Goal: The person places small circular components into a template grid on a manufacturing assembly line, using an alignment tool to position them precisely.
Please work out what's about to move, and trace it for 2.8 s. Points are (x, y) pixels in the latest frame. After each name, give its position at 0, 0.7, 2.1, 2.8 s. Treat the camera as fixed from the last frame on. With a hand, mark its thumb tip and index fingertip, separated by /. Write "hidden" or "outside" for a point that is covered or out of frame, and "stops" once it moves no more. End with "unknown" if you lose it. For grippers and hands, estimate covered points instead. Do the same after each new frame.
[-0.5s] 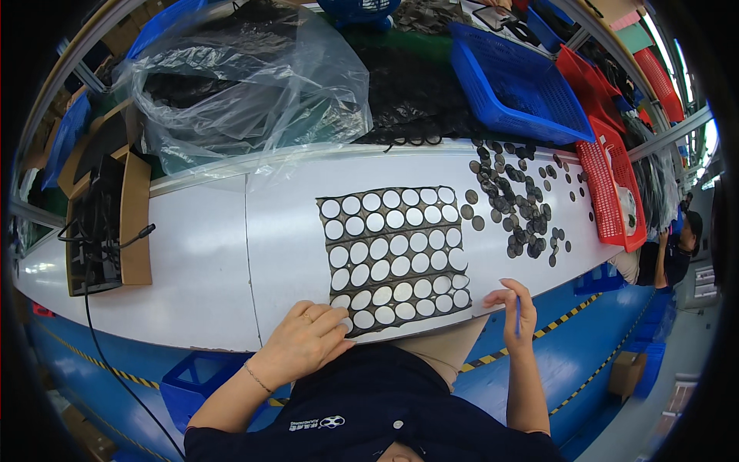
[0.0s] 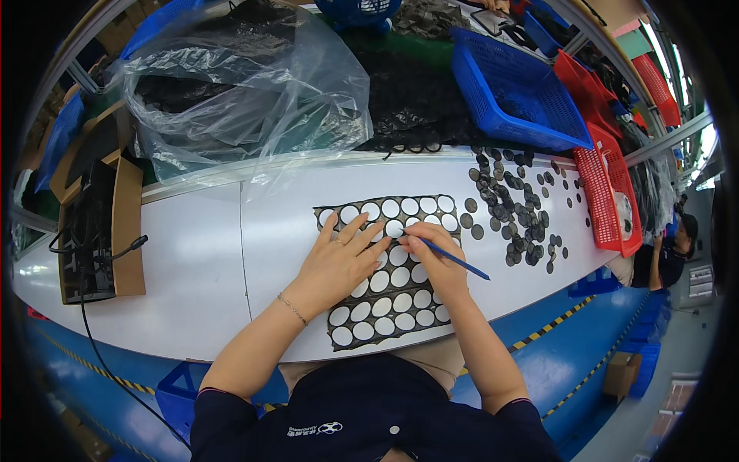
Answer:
blue tweezers: (448, 256) (438, 259) (533, 212) (526, 184)
left hand: (377, 265)/(385, 241) (373, 270)/(384, 244) (372, 258)/(376, 223) (369, 256)/(377, 221)
right hand: (418, 238)/(409, 229) (404, 248)/(402, 237) (511, 189)/(508, 181) (508, 172)/(509, 166)

